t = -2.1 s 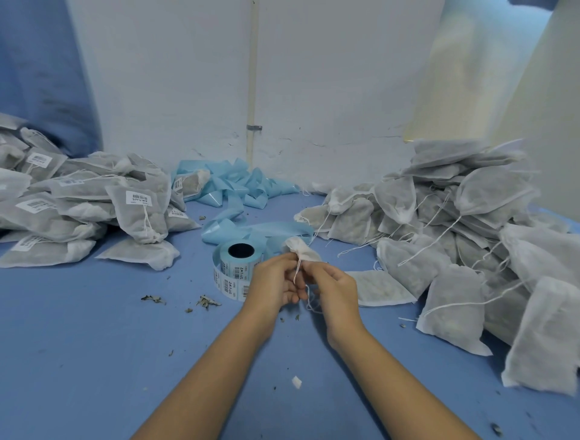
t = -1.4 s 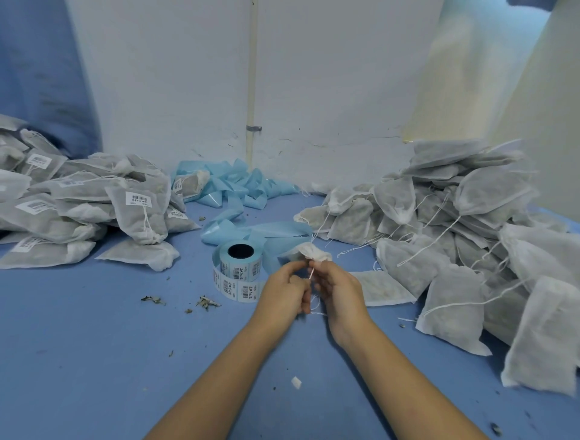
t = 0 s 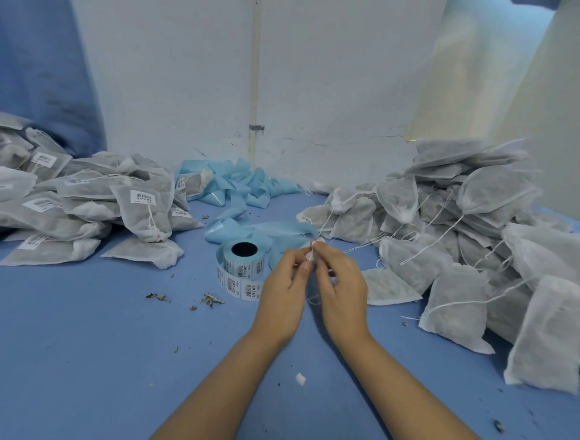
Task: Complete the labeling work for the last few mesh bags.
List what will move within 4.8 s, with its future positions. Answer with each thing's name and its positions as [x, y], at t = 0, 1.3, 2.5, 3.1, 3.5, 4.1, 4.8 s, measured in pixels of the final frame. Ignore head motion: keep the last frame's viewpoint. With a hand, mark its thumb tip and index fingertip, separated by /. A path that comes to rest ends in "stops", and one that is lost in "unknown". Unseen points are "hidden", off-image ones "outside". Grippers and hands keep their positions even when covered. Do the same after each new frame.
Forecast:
white mesh drawstring bag: [310, 254] [310, 272] [300, 261] [269, 248] [287, 249] [280, 237] [277, 269]
left hand: [308, 260]/[319, 259] [302, 258]/[309, 263] [306, 271]/[310, 269] [266, 229]/[267, 225] [266, 229]/[274, 218] [289, 229]/[277, 229] [272, 259]/[268, 254]
right hand: [317, 259]/[311, 241] [300, 268]/[304, 269] [334, 254]/[332, 256] [320, 259]/[331, 259] [303, 260]/[313, 261] [300, 267]/[307, 265] [306, 278]/[306, 275]

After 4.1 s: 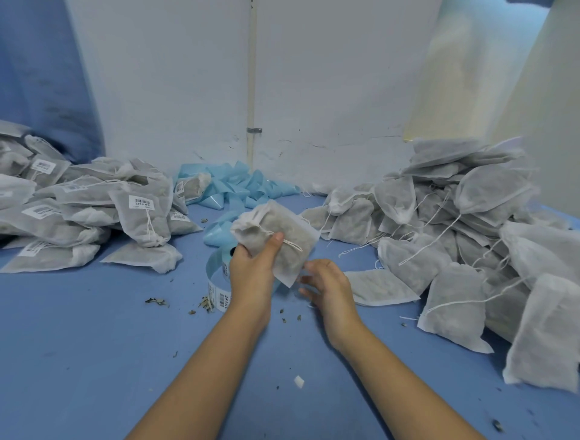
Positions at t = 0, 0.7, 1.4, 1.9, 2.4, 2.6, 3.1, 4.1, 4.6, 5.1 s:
white mesh drawstring bag: [277, 239] [275, 272] [270, 298] [271, 299] [270, 285] [265, 271] [257, 260] [295, 252] [96, 164] [96, 192]
blue roll of barcode labels: [235, 260] [241, 260] [246, 260] stops
white barcode sticker: hidden hidden [290, 266] [293, 272] [318, 257] [284, 260] [267, 271] [300, 266] hidden hidden
left hand: [286, 232]/[274, 232] [270, 262]/[266, 257] [266, 297]/[274, 293] [265, 296]/[280, 290] [267, 279]/[270, 273] [272, 263]/[269, 251] [261, 253]/[256, 242] [298, 268]/[295, 281] [278, 243]/[282, 225] [297, 285]/[313, 276]
right hand: [298, 269]/[305, 267] [304, 280]/[305, 277] [292, 273]/[292, 252] [296, 269]/[292, 267] [328, 255]/[324, 247] [289, 265]/[288, 254] [278, 285]/[270, 274] [308, 256]/[302, 257] [298, 269]/[294, 263] [334, 281]/[324, 274]

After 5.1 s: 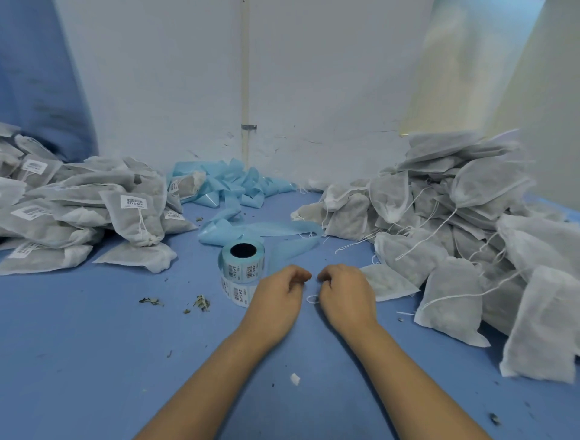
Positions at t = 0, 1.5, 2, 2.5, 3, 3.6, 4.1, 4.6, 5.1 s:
white mesh drawstring bag: [387, 282] [299, 259] [306, 256] [311, 254] [311, 247] [305, 259] [283, 244] [287, 267] [289, 272]
left hand: [292, 282]/[309, 273] [289, 268]/[294, 274] [287, 287]/[302, 262] [289, 291]/[307, 263] [292, 292]/[307, 269] [288, 272]/[287, 273] [286, 267]/[293, 269] [300, 277]/[305, 287] [274, 255]/[283, 262]
right hand: [330, 277]/[321, 270] [306, 262]/[310, 260] [295, 268]/[288, 273] [299, 266]/[292, 266] [311, 263]/[306, 262] [306, 268]/[306, 279] [301, 273]/[289, 252] [311, 261]/[306, 251] [294, 265]/[294, 263]

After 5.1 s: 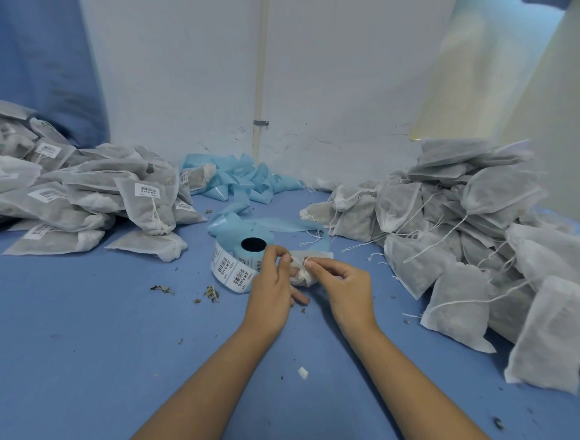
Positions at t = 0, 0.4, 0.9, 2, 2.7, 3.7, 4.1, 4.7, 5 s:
white mesh drawstring bag: [306, 267] [307, 266] [312, 255] [310, 260] [293, 242] [278, 244] [285, 265] [279, 287] [288, 290]
left hand: [286, 251]/[294, 257] [291, 259]/[298, 264] [298, 262]/[305, 266] [289, 287]/[310, 261] [261, 225]/[270, 224] [278, 238]/[274, 233] [275, 263]/[277, 260] [260, 268]/[271, 274] [278, 275]/[296, 272]
right hand: [305, 262]/[306, 259] [300, 273]/[302, 276] [308, 265]/[308, 271] [335, 253]/[333, 256] [313, 258]/[324, 258] [300, 283]/[301, 263] [285, 290]/[277, 283] [339, 260]/[334, 247] [313, 269]/[312, 249]

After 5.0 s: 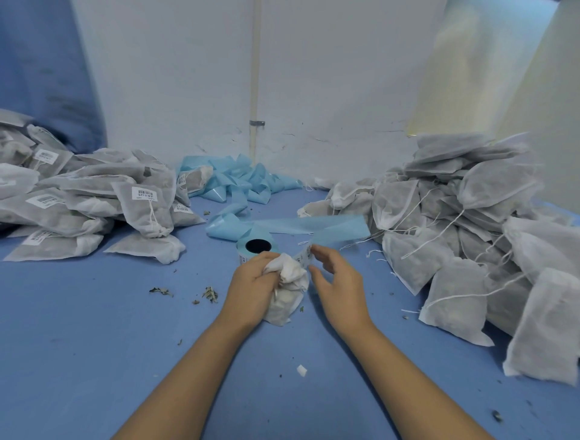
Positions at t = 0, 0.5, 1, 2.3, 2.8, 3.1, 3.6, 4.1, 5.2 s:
white mesh drawstring bag: [285, 289] [289, 289] [289, 288] [287, 262] [274, 253] [269, 247] [286, 247] [303, 233] [203, 160]
white barcode sticker: [304, 258] [306, 262] [307, 262] [322, 244] [284, 250] [280, 255] [287, 269] [303, 252] hidden
left hand: [275, 274]/[293, 271] [280, 275]/[295, 275] [277, 274]/[288, 278] [278, 263]/[282, 254] [278, 247]/[276, 233] [268, 240]/[269, 234] [286, 244]/[288, 236] [296, 251]/[301, 250] [344, 270]/[366, 261]
right hand: [310, 267]/[309, 248] [308, 263]/[307, 258] [311, 263]/[308, 259] [335, 243]/[329, 240] [295, 259]/[290, 253] [289, 265]/[284, 261] [289, 260]/[297, 244] [310, 244]/[305, 241] [385, 263]/[418, 257]

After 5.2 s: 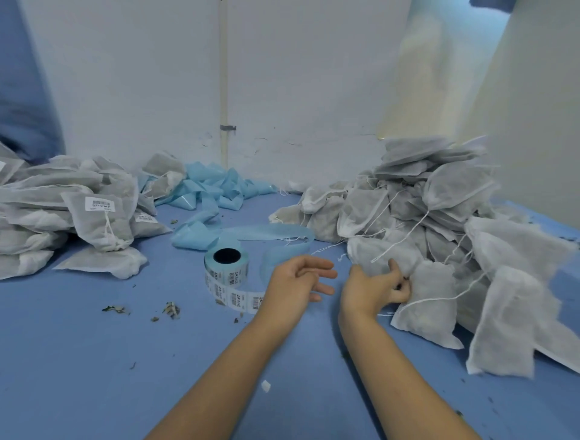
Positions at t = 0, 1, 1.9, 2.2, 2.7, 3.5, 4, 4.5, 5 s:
white mesh drawstring bag: [382, 257] [299, 228] [296, 259] [296, 252] [300, 256] [292, 250] [273, 253] [278, 268] [269, 275]
left hand: [311, 277]/[332, 267] [271, 245]/[278, 258] [281, 259]/[289, 270] [282, 269]/[292, 253] [291, 279]/[303, 262] [272, 257]/[268, 263] [272, 255]/[271, 261] [279, 266]/[278, 271] [264, 249]/[265, 256]
right hand: [355, 267]/[387, 260] [334, 247]/[335, 238] [294, 257]/[284, 276] [287, 260]/[279, 265] [295, 266]/[291, 262] [292, 264]/[293, 276] [293, 283]/[282, 245] [294, 258]/[288, 250] [277, 261]/[276, 261]

